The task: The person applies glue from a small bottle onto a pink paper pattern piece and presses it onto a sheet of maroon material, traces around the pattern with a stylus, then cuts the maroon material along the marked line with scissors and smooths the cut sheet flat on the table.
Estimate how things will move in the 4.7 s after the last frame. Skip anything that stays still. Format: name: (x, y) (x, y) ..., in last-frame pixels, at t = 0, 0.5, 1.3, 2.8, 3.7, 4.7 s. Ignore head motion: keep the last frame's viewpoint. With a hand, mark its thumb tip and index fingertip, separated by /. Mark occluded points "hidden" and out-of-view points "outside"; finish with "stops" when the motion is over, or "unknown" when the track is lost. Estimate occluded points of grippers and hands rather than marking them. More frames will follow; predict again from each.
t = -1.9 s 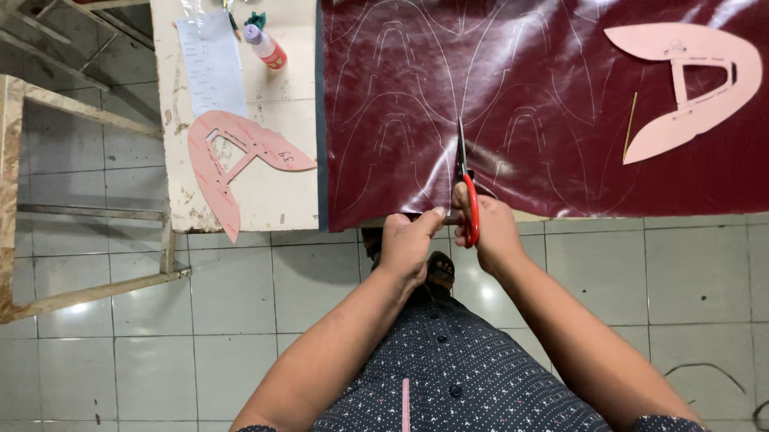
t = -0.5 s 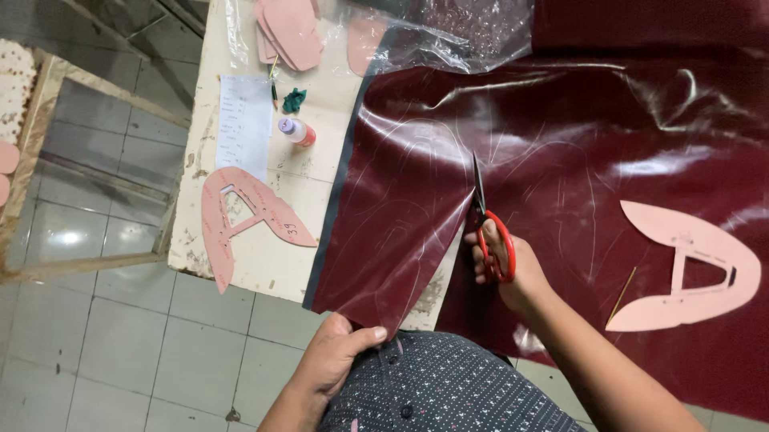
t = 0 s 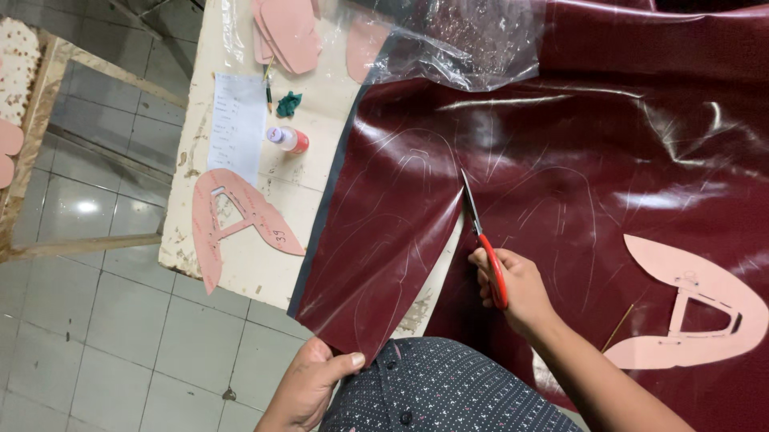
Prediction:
red-handled scissors: (482, 238) (482, 225) (475, 222) (485, 178) (499, 143) (513, 156)
large maroon sheet: (577, 210) (560, 201) (549, 194) (541, 193) (546, 197) (550, 197)
left hand: (359, 357)/(374, 344) (358, 355)/(373, 330) (356, 358)/(375, 330) (360, 363)/(371, 327) (376, 355)/(384, 340) (373, 351)/(369, 363)
right hand: (480, 251)/(472, 262) (483, 235)/(472, 249) (474, 231)/(464, 244) (489, 191)/(486, 202) (508, 160)/(515, 153) (527, 177)/(533, 157)

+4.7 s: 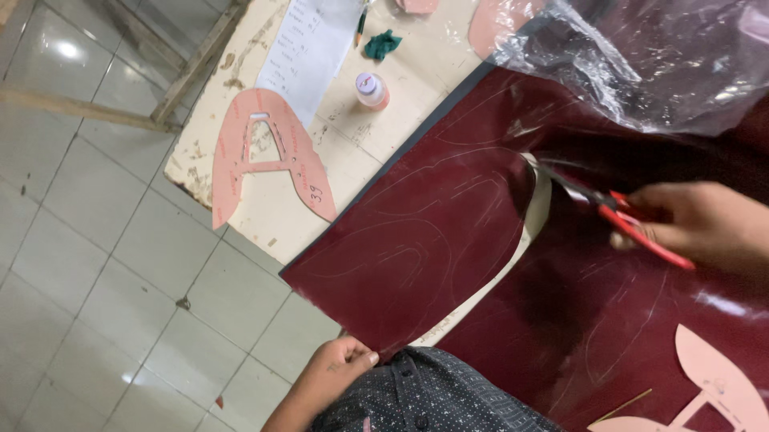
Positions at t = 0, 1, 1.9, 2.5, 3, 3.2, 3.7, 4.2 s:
red-handled scissors: (604, 209) (366, 292) (328, 197) (334, 192) (356, 183) (371, 179) (387, 174) (392, 171)
large maroon sheet: (637, 276) (535, 307) (535, 311) (530, 311) (536, 309) (537, 306) stops
left hand: (374, 354)/(365, 362) (313, 183)/(328, 163) (390, 146)/(385, 152) (383, 146)/(378, 150) stops
right hand: (615, 240)/(623, 217) (348, 296)/(346, 282) (322, 203)/(295, 188) (331, 195)/(303, 186) (351, 187)/(322, 174) (370, 182)/(331, 171) (385, 179)/(351, 166) (392, 177)/(354, 161)

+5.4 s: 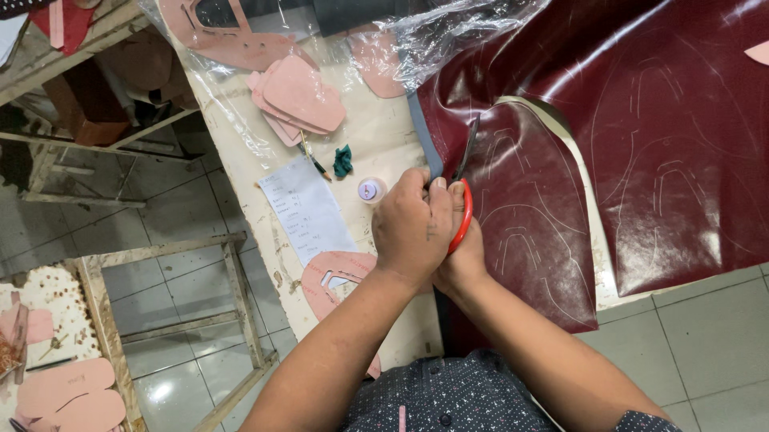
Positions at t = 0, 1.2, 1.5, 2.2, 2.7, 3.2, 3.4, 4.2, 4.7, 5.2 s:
red-handled scissors: (460, 182) (461, 170) (460, 164) (462, 156) (466, 148) (467, 152) (468, 160) (559, 161) (574, 140) (599, 178)
large maroon sheet: (661, 144) (661, 150) (660, 150) (658, 156) (656, 159) (658, 170) (660, 176) outside stops
left hand: (440, 180)/(432, 178) (439, 179)/(429, 181) (443, 176)/(428, 188) (437, 179)/(424, 189) (428, 181)/(421, 188) (428, 180)/(421, 189) (428, 184)/(419, 192) (484, 292)/(439, 253) (504, 321)/(482, 298) (469, 305)/(449, 289)
right hand: (463, 187)/(425, 194) (458, 175)/(429, 189) (457, 172)/(422, 186) (460, 155)/(424, 176) (460, 150)/(425, 171) (459, 145)/(426, 169) (466, 174)/(430, 182) (544, 190)/(588, 187) (585, 173)/(611, 153) (606, 220)/(636, 197)

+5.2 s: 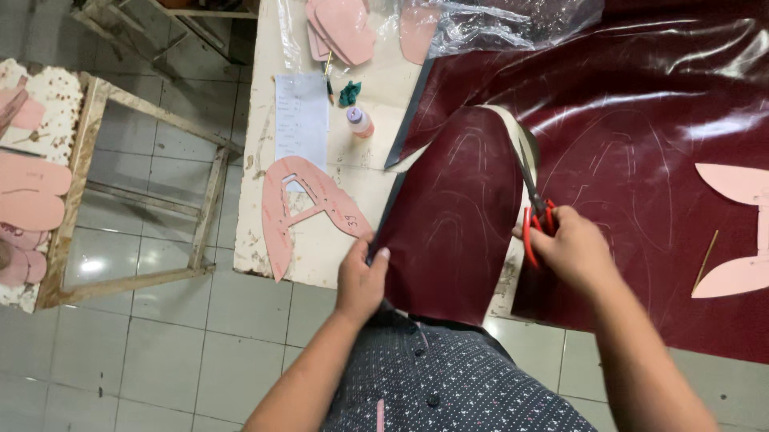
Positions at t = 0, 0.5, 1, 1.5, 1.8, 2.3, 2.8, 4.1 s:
red-handled scissors: (536, 208) (530, 227) (492, 247) (606, 255) (669, 289) (640, 255) stops
cut maroon piece: (453, 222) (455, 239) (428, 215) (451, 232) (565, 252) (567, 223) (545, 212) (545, 212)
left hand: (384, 250)/(377, 233) (393, 288)/(407, 275) (378, 255)/(356, 216) (416, 265)/(420, 238) (590, 290)/(610, 264) (530, 222)/(522, 206) (454, 195)/(428, 174) (392, 106)/(339, 98)
right hand: (518, 231)/(551, 229) (523, 251)/(543, 236) (492, 270)/(515, 254) (598, 283)/(629, 270) (664, 317)/(689, 297) (672, 277)/(663, 256) (690, 226)/(716, 211) (691, 248)/(700, 237)

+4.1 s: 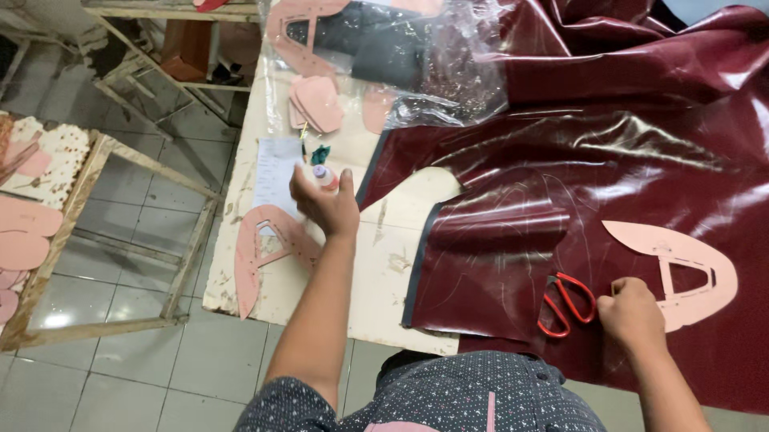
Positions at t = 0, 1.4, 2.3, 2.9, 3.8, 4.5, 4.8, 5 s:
pink A-shaped pattern marked 39: (270, 248) (281, 238) (300, 246) (289, 249) (327, 258) (331, 252) stops
small glue bottle: (323, 178) (124, 277) (20, 191) (30, 194) stops
small green lump: (320, 155) (320, 155) (320, 155) (320, 155) (320, 155) (247, 243) (121, 223) (7, 228)
left hand: (344, 171)/(299, 163) (121, 272)/(117, 273) (26, 174)/(25, 178) (38, 190)/outside (282, 228)/(259, 184) (226, 246)/(247, 239) (127, 216)/(123, 212) (14, 208)/(14, 216)
right hand: (608, 298)/(616, 289) (303, 244)/(319, 227) (315, 241)/(336, 226) (297, 248)/(328, 233) (345, 237)/(363, 226) (245, 249)/(248, 242) (268, 226)/(300, 199) (278, 237)/(314, 230)

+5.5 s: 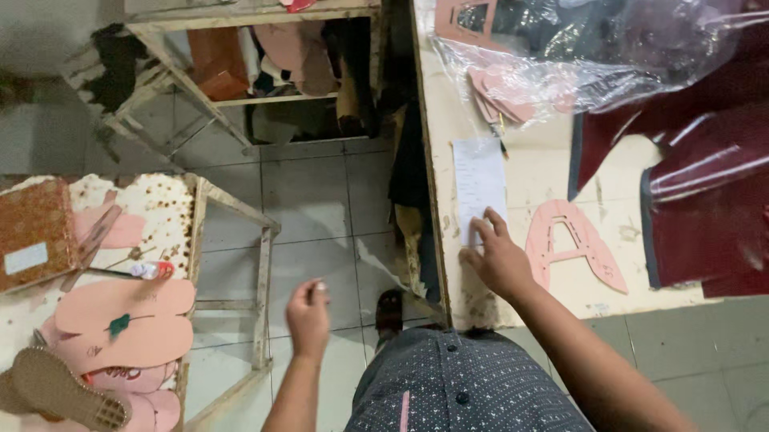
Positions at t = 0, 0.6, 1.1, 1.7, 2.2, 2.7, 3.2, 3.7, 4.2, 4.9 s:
cut maroon piece: (709, 216) (709, 216) (709, 216) (693, 214) (654, 202) (627, 210) stops
pink A-shaped pattern marked 39: (565, 246) (563, 252) (585, 274) (653, 264) stops
pale pink A-shaped pattern: outside outside outside outside outside outside outside (732, 206) (727, 214) (712, 217)
left hand: (320, 282)/(321, 277) (464, 287)/(459, 253) (540, 315)/(529, 277) (675, 246)/(648, 210) (633, 194)/(634, 168) (685, 235)/(663, 224) (712, 222)/(675, 205) (671, 214)/(651, 218) (708, 230)/(651, 212) (609, 95)/(604, 76)
right hand: (463, 254)/(476, 222) (575, 274)/(617, 259) (608, 313)/(614, 298) (766, 337)/(760, 323) outside outside outside (767, 227)/(744, 221) (764, 228)/(729, 222) (736, 242)/(727, 233)

